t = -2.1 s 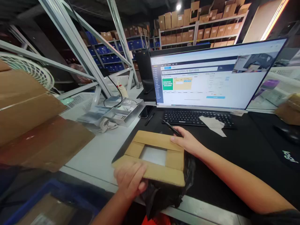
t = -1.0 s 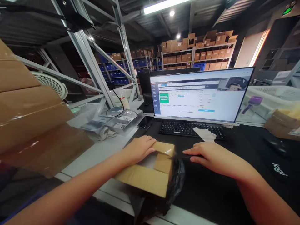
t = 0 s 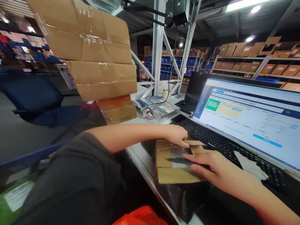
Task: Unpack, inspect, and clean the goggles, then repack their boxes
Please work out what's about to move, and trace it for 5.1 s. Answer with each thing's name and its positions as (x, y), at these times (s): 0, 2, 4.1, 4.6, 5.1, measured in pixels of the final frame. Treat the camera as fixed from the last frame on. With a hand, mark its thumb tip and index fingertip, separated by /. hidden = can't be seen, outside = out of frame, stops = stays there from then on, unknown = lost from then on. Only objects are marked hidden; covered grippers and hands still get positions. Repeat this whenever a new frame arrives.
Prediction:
brown cardboard shipping box: (178, 165) (189, 163) (176, 159) (194, 168) (199, 180)
slim black utility knife: (180, 161) hidden hidden hidden outside
black plastic mailer bag: (180, 199) (192, 197) (177, 195) hidden hidden
silver box sleeve with goggles print: (180, 159) (184, 158) (172, 161) (192, 174) (202, 179)
left hand: (189, 149)/(180, 146) (172, 186)/(176, 167) (163, 181)/(159, 148) (171, 194)/(169, 153) (174, 197)/(174, 157)
right hand: (191, 168)/(179, 158) (205, 155)/(211, 153) (183, 173)/(170, 149) (209, 194)/(190, 155) (217, 204)/(196, 161)

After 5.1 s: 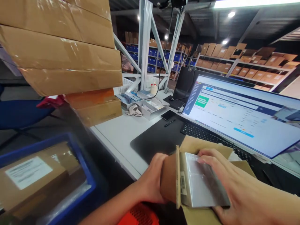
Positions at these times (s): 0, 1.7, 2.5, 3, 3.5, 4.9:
brown cardboard shipping box: (204, 184) (118, 122) (126, 129) stops
silver box sleeve with goggles print: (204, 181) (213, 167) (221, 170) (207, 158) (207, 159) (221, 168)
left hand: (173, 202)/(171, 159) (122, 143)/(107, 134) (209, 182)/(224, 156) (232, 178)/(230, 167) (235, 170)/(227, 170) (208, 170)/(205, 154)
right hand: (219, 204)/(197, 163) (210, 171)/(201, 147) (226, 187)/(226, 167) (222, 184)/(228, 167) (222, 194)/(234, 161) (237, 179)/(232, 174)

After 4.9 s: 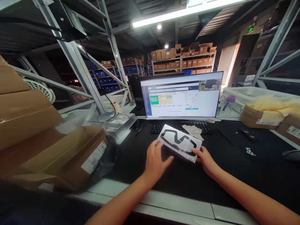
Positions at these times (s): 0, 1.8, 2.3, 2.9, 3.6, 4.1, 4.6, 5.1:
silver box sleeve with goggles print: (180, 145) (187, 146) (185, 147) (181, 148) (182, 153) (176, 152) (172, 157) (167, 150)
clear plastic wrap: (162, 142) (149, 152) (53, 128) (37, 143) (16, 163) outside hidden hidden
left hand: (170, 153)/(163, 141) (145, 164)/(143, 160) (29, 135)/(41, 132) (97, 141)/(109, 129) (82, 135)/(77, 132) (84, 127)/(74, 131) (156, 159)/(160, 136) (151, 154)/(154, 138)
right hand: (192, 147)/(193, 144) (201, 144)/(201, 149) unknown

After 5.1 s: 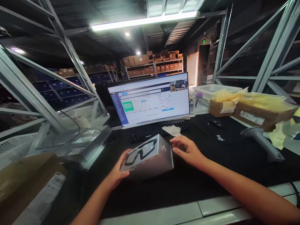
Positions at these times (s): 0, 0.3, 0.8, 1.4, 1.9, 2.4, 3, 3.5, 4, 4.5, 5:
silver box sleeve with goggles print: (148, 159) (147, 160) (149, 161) (149, 155) (157, 158) (160, 149) (154, 152) (145, 151) (113, 147) (101, 155) (97, 151)
silver inner box tray: hidden hidden (174, 157) (176, 142) (187, 146) (184, 143) (181, 146) (182, 142) (176, 141) (176, 140) (162, 172)
black zippered goggles case: hidden hidden hidden (175, 140) hidden hidden hidden hidden hidden hidden (164, 143)
left hand: (128, 170)/(132, 150) (132, 172)/(132, 150) (136, 174)/(132, 150) (136, 168)/(131, 147) (139, 178)/(139, 171) (139, 165)/(125, 144) (140, 168)/(135, 148) (130, 168)/(125, 147) (95, 156)/(83, 145) (109, 164)/(83, 146) (103, 155)/(86, 141)
right hand: (174, 149)/(170, 144) (168, 157)/(172, 156) (170, 152)/(175, 155) (179, 139)/(185, 142) (187, 140)/(175, 136) (183, 152)/(178, 129) (183, 156)/(176, 132) (192, 151)/(184, 129) (190, 147)/(185, 130) (190, 144)/(184, 127) (191, 196)/(181, 212)

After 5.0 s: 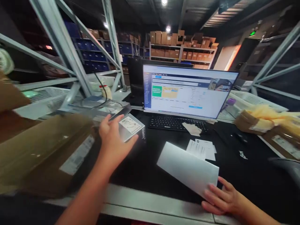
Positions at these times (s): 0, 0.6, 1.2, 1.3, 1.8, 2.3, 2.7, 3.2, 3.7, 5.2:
silver box sleeve with goggles print: (131, 129) (134, 129) (133, 133) (133, 132) (128, 137) (128, 133) (121, 123) (125, 126) (125, 130) (125, 130)
silver inner box tray: (188, 170) (179, 171) (179, 171) (178, 172) (170, 158) (167, 151) (167, 151) (167, 151) (168, 150) (182, 134)
white paper cards: (202, 149) (210, 159) (181, 168) (174, 175) (168, 161) (165, 155) (165, 155) (165, 155) (172, 155) hidden
black zippered goggles case: (180, 141) (180, 141) (180, 141) (180, 141) (180, 141) (180, 141) (197, 140) (201, 136) (225, 118) (158, 141)
left hand: (136, 135)/(125, 117) (135, 129)/(123, 115) (141, 135)/(125, 120) (142, 136)/(125, 121) (127, 141)/(126, 127) (128, 126)/(119, 118) (133, 128)/(120, 119) (130, 132)/(119, 123) (161, 170)/(165, 158) (164, 152)/(163, 140)
right hand: (207, 200)/(200, 212) (219, 173)/(218, 157) (192, 165)/(186, 165) (189, 182)/(182, 168) (178, 175)/(179, 178) (189, 152)/(185, 133) (199, 149)/(196, 131) (206, 144)/(205, 127) (223, 130)/(231, 109) (169, 158)/(174, 167)

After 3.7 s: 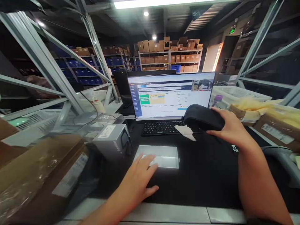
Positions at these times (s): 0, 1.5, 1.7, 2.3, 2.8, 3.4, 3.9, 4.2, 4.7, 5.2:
silver inner box tray: (157, 157) (164, 140) stops
black zippered goggles case: (203, 118) (138, 152) (135, 157) (175, 173) (148, 156) (158, 188) (169, 174) (166, 173) stops
gray drawstring pouch with goggles: hidden hidden hidden hidden (151, 149) (165, 170) (176, 140) (184, 136) (180, 135) (159, 156)
left hand: (152, 178)/(155, 165) (148, 161)/(150, 148) (149, 155)/(148, 144) (172, 193)/(176, 158) (150, 162)/(148, 155) (163, 189)/(165, 178) (176, 180)/(172, 186) (182, 189)/(175, 198) (184, 192)/(184, 183) (160, 157)/(158, 150)
right hand: (207, 128)/(210, 107) (157, 165)/(165, 173) (164, 170)/(174, 179) (180, 147)/(186, 161) (170, 162)/(161, 151) (170, 162)/(173, 165) (185, 136)/(181, 136) (192, 130)/(190, 130) (183, 131)/(182, 130) (175, 147)/(171, 142)

